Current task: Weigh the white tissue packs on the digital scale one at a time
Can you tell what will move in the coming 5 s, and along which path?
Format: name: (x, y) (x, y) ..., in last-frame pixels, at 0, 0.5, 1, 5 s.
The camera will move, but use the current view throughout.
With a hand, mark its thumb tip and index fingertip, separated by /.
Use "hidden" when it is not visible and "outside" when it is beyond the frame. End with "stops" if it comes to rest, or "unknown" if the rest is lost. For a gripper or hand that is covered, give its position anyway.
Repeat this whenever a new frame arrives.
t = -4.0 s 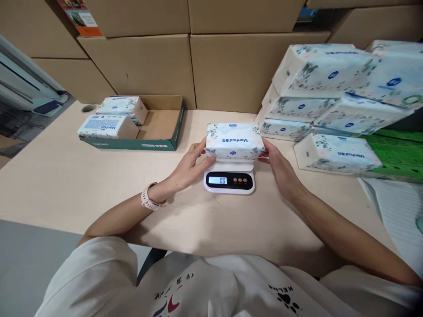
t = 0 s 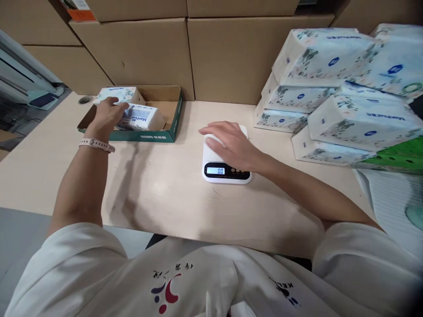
white tissue pack with barcode: (140, 118) (138, 116) (185, 78) (231, 135)
right hand: (201, 138)/(194, 139) (136, 125)/(155, 131) (217, 95)/(204, 82) (268, 140)/(256, 139)

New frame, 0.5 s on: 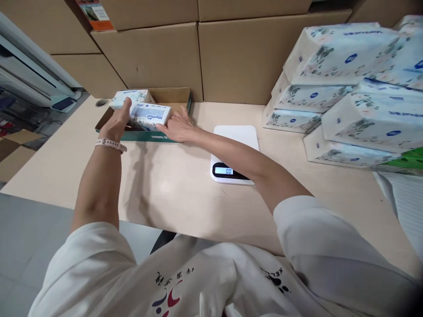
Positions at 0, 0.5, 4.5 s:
white tissue pack with barcode: (149, 116) (197, 79) (240, 135)
right hand: (148, 125)/(165, 131) (229, 95)/(215, 82) (279, 140)/(266, 139)

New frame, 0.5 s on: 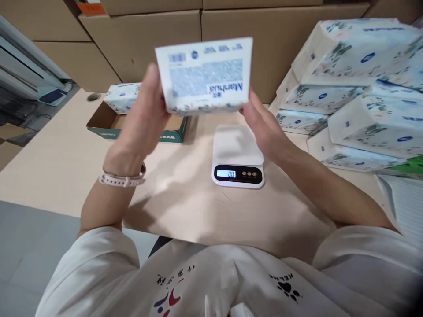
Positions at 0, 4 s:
white tissue pack with barcode: (206, 77) (243, 136)
right hand: (239, 95)/(221, 80) (286, 143)/(270, 140)

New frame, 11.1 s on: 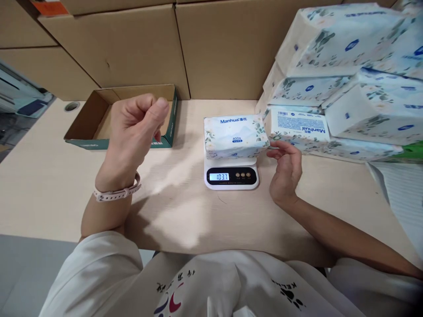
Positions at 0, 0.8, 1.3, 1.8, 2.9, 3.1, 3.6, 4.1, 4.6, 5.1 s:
white floral tissue pack: (235, 137) (235, 137) (235, 137) (235, 137) (234, 136) (240, 136) (319, 103) (319, 105) (323, 108) (318, 106)
left hand: (179, 96)/(152, 132) (192, 112)/(182, 123) (204, 153)/(205, 132) (206, 158)/(206, 125) (207, 155)/(197, 148) (219, 158)/(205, 148) (281, 117)/(277, 108) (282, 123)/(282, 115) (296, 91)/(299, 94) (298, 102)/(294, 94)
right hand: (281, 155)/(272, 143) (274, 157)/(272, 144) (261, 159)/(266, 133) (259, 161)/(268, 132) (259, 156)/(260, 135) (262, 158)/(262, 136) (328, 127)/(364, 96) (311, 136)/(324, 118) (329, 145)/(362, 124) (341, 138)/(347, 124)

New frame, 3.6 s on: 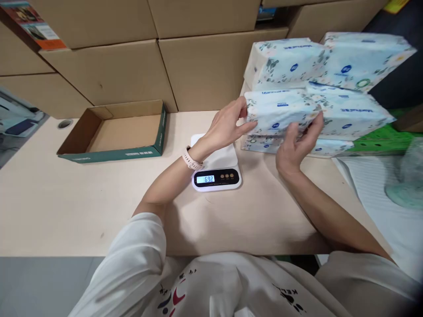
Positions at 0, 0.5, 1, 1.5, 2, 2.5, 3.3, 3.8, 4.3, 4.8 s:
white floral tissue pack: (282, 111) (281, 112) (285, 115) (283, 113) (259, 112) (218, 133) stops
left hand: (252, 123)/(249, 116) (255, 128)/(255, 122) (257, 103)/(266, 105) (262, 112)/(262, 105) (243, 131)/(239, 99) (204, 165)/(196, 129) (182, 154)/(181, 148) (185, 156)/(181, 149) stops
right hand: (291, 130)/(315, 104) (280, 138)/(288, 123) (296, 145)/(317, 126) (307, 139)/(311, 126) (275, 146)/(283, 128) (237, 155)/(241, 138) (264, 140)/(248, 151) stops

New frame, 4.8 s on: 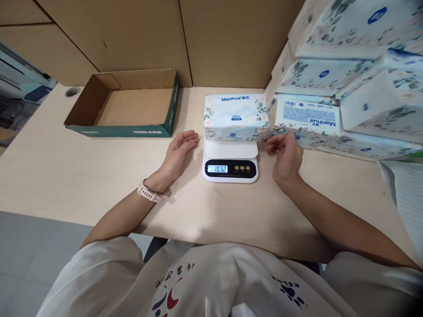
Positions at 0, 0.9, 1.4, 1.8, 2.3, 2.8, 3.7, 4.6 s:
white tissue pack with barcode: (306, 121) (306, 121) (306, 121) (306, 121) (306, 121) (306, 121) (302, 119) (307, 92)
white floral tissue pack: (236, 116) (235, 117) (221, 95) (123, 78) (124, 97) (111, 92) stops
left hand: (196, 140)/(194, 133) (203, 123)/(209, 114) (195, 98)/(207, 95) (111, 79)/(111, 79) (132, 93)/(129, 96) (172, 91)/(175, 93) (291, 115)/(271, 113) (266, 119)/(277, 85)
right hand: (296, 130)/(267, 143) (275, 132)/(265, 115) (235, 108)/(235, 92) unknown

